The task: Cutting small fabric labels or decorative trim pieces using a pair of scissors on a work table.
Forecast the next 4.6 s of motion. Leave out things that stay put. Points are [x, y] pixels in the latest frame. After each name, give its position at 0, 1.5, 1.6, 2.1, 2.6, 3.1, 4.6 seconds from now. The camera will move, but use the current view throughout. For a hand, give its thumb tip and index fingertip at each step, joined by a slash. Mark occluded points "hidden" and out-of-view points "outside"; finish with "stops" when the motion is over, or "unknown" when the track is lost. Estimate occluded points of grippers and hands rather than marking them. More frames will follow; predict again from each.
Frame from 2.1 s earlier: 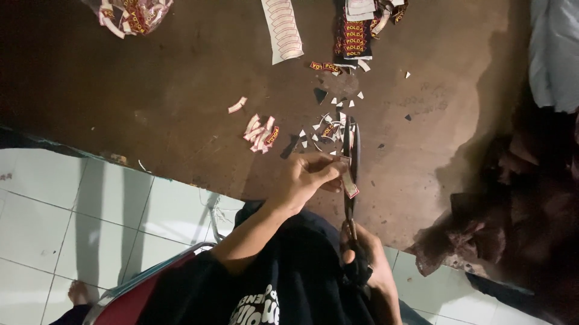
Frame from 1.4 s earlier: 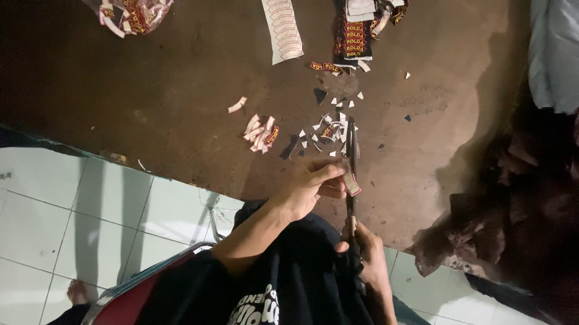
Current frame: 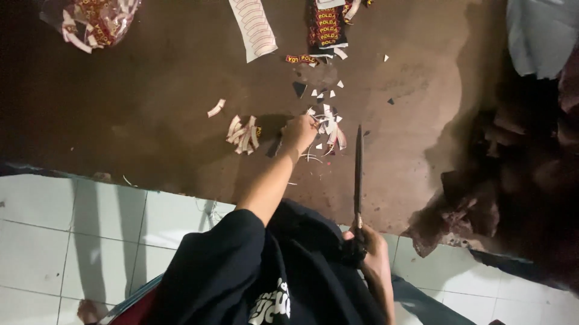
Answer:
large black scissors: [358, 204] [342, 197] [343, 199] [336, 203] [336, 204] [335, 204] [345, 193]
curved fabric label: [317, 123] [304, 147] [304, 148] [303, 157] [302, 159] [301, 158] [305, 150]
left hand: [314, 127]/[316, 127] [310, 154]/[307, 140] [305, 149]/[307, 142] [309, 163]/[308, 147] [310, 165]/[310, 147] [308, 163]/[309, 146] [306, 156]/[310, 148]
right hand: [345, 230]/[345, 238] [340, 237]/[339, 236] [346, 243]/[337, 238] [343, 251]/[347, 248] [339, 250]/[351, 249] [335, 248]/[351, 249] [341, 230]/[351, 241]

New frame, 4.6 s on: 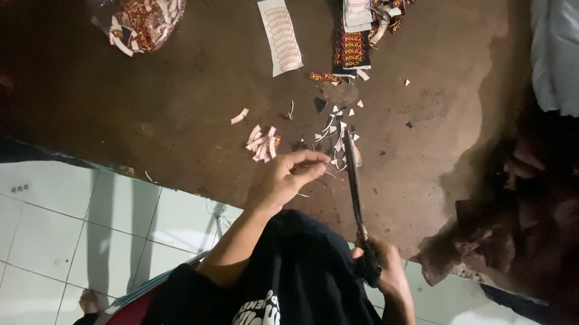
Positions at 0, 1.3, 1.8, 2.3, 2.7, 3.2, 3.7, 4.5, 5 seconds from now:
large black scissors: [357, 209] [347, 211] [430, 180] [403, 175] [341, 214] [336, 214] [337, 212] [358, 203] [352, 210]
curved fabric label: [324, 163] [312, 157] [343, 200] [334, 179] [319, 165] [319, 165] [317, 167] [319, 161] [316, 158]
left hand: [324, 169]/[329, 162] [308, 165]/[303, 154] [352, 212]/[354, 194] [336, 184]/[342, 181] [317, 165]/[321, 160] [320, 167]/[321, 166] [319, 168]/[321, 168] [317, 167]/[318, 148] [315, 174]/[313, 144]
right hand: [351, 246]/[360, 258] [349, 257]/[345, 258] [363, 211]/[379, 218] [367, 218]/[370, 222] [345, 262]/[341, 256] [335, 258]/[328, 247] [335, 259]/[345, 260] [350, 240]/[352, 250] [355, 258]/[348, 256]

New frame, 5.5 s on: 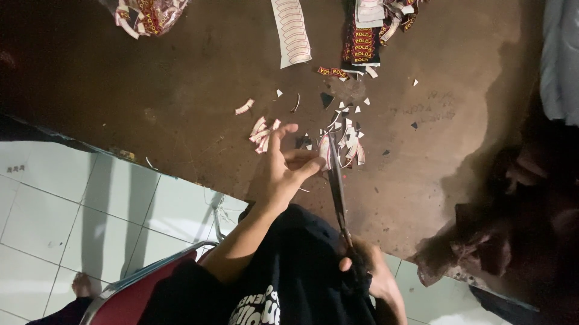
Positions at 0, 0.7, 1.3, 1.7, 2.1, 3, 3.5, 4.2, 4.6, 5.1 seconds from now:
large black scissors: [340, 213] [338, 213] [339, 210] [340, 210] [339, 210] [342, 202] [342, 204] [348, 202] stops
curved fabric label: [325, 153] [326, 153] [326, 155] [326, 155] [327, 154] [332, 159] [332, 160] [337, 165] [341, 167] [343, 169]
left hand: [322, 163]/[299, 132] [322, 162]/[296, 131] [321, 163]/[299, 127] [323, 161]/[301, 123] [322, 159]/[298, 124] [328, 164]/[309, 139] [328, 157]/[329, 150] [331, 166]/[338, 160] [337, 166]/[344, 165] [339, 168]/[346, 166]
right hand: [345, 260]/[336, 257] [342, 261]/[338, 259] [341, 256]/[350, 261] [343, 256]/[350, 260] [340, 254]/[344, 257] [336, 248]/[345, 248] [336, 246]/[347, 251] [343, 247]/[351, 247] stops

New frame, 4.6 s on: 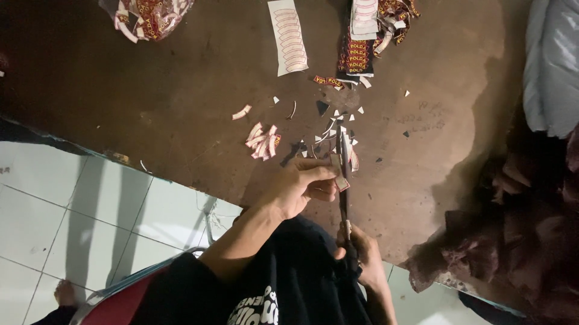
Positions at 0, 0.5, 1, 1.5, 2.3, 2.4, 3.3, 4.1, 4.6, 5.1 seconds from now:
large black scissors: [345, 204] [346, 205] [347, 207] [351, 207] [351, 210] [350, 211] [351, 208] [361, 200] [351, 204] [342, 207]
curved fabric label: [338, 172] [340, 174] [342, 180] [348, 183] [346, 185] [346, 185] [345, 187] [332, 151] [321, 141] [327, 146]
left hand: [334, 171]/[341, 171] [336, 174]/[343, 172] [337, 165]/[340, 167] [339, 171]/[347, 167] [336, 168]/[343, 161] [337, 168]/[342, 163] [335, 169]/[342, 164] [332, 165]/[320, 154] [328, 156]/[331, 147] [328, 160]/[327, 149]
right hand: [335, 249]/[347, 249] [339, 249]/[349, 251] [340, 253]/[350, 254] [341, 246]/[352, 251] [350, 262]/[352, 258] [349, 261]/[351, 257] [347, 256]/[354, 256] [347, 237]/[351, 246] [342, 248]/[348, 252] [343, 259]/[343, 256]

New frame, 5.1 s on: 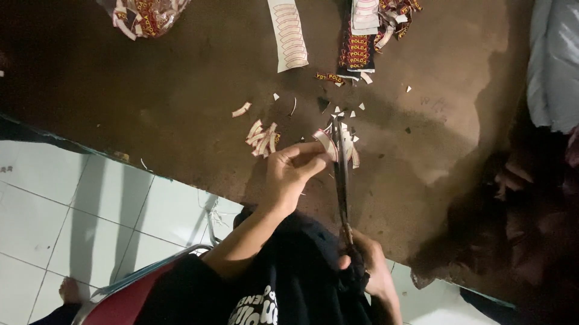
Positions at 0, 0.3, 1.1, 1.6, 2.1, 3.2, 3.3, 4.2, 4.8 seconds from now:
large black scissors: [343, 206] [344, 206] [345, 203] [348, 201] [350, 201] [354, 199] [360, 197] [359, 199] [369, 207]
curved fabric label: [327, 144] [327, 144] [327, 140] [334, 146] [341, 147] [343, 149] [338, 149] [298, 128] [268, 137]
left hand: [328, 159]/[327, 147] [328, 158]/[329, 147] [329, 154]/[334, 141] [336, 163]/[341, 150] [341, 165]/[345, 149] [346, 163]/[347, 148] [341, 160]/[338, 157] [300, 130]/[295, 119] [295, 159]/[296, 150]
right hand: [343, 257]/[344, 254] [339, 252]/[346, 254] [336, 246]/[349, 252] [341, 245]/[349, 248] [344, 251]/[348, 249] [341, 241]/[351, 248] [346, 238]/[348, 243] [348, 238]/[348, 241] [356, 237]/[358, 250]

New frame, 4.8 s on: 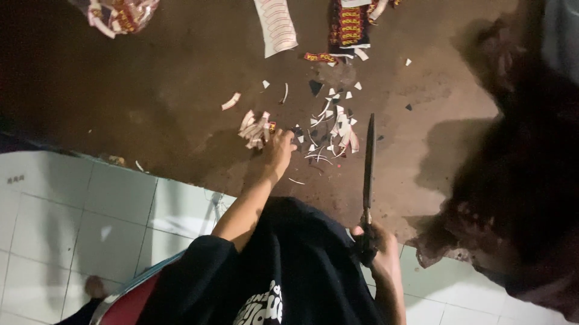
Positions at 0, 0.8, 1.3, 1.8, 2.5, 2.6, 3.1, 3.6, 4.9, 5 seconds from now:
large black scissors: [367, 193] [395, 209] [394, 208] [393, 204] [387, 206] [386, 206] [389, 204] [383, 200] [382, 187] [378, 194]
black fabric label with yellow lettering: hidden hidden hidden [345, 150] [346, 158] [347, 160] [349, 160] [349, 160] [337, 127] [338, 133]
left hand: [292, 146]/[292, 138] [328, 117]/[337, 104] [358, 140]/[356, 133] [349, 121]/[356, 104] [337, 153]/[336, 155] [345, 163]/[339, 161] [245, 182]/[260, 180] [317, 158]/[321, 155] [334, 134]/[337, 135] [331, 142]/[333, 130]
right hand: [355, 225]/[358, 238] [377, 233]/[372, 242] [375, 229]/[373, 245] [377, 224]/[370, 236] [372, 227]/[368, 243] [372, 228]/[364, 235] [374, 226]/[367, 238] [363, 223]/[368, 241] [363, 225]/[368, 234] [374, 250]/[358, 236]

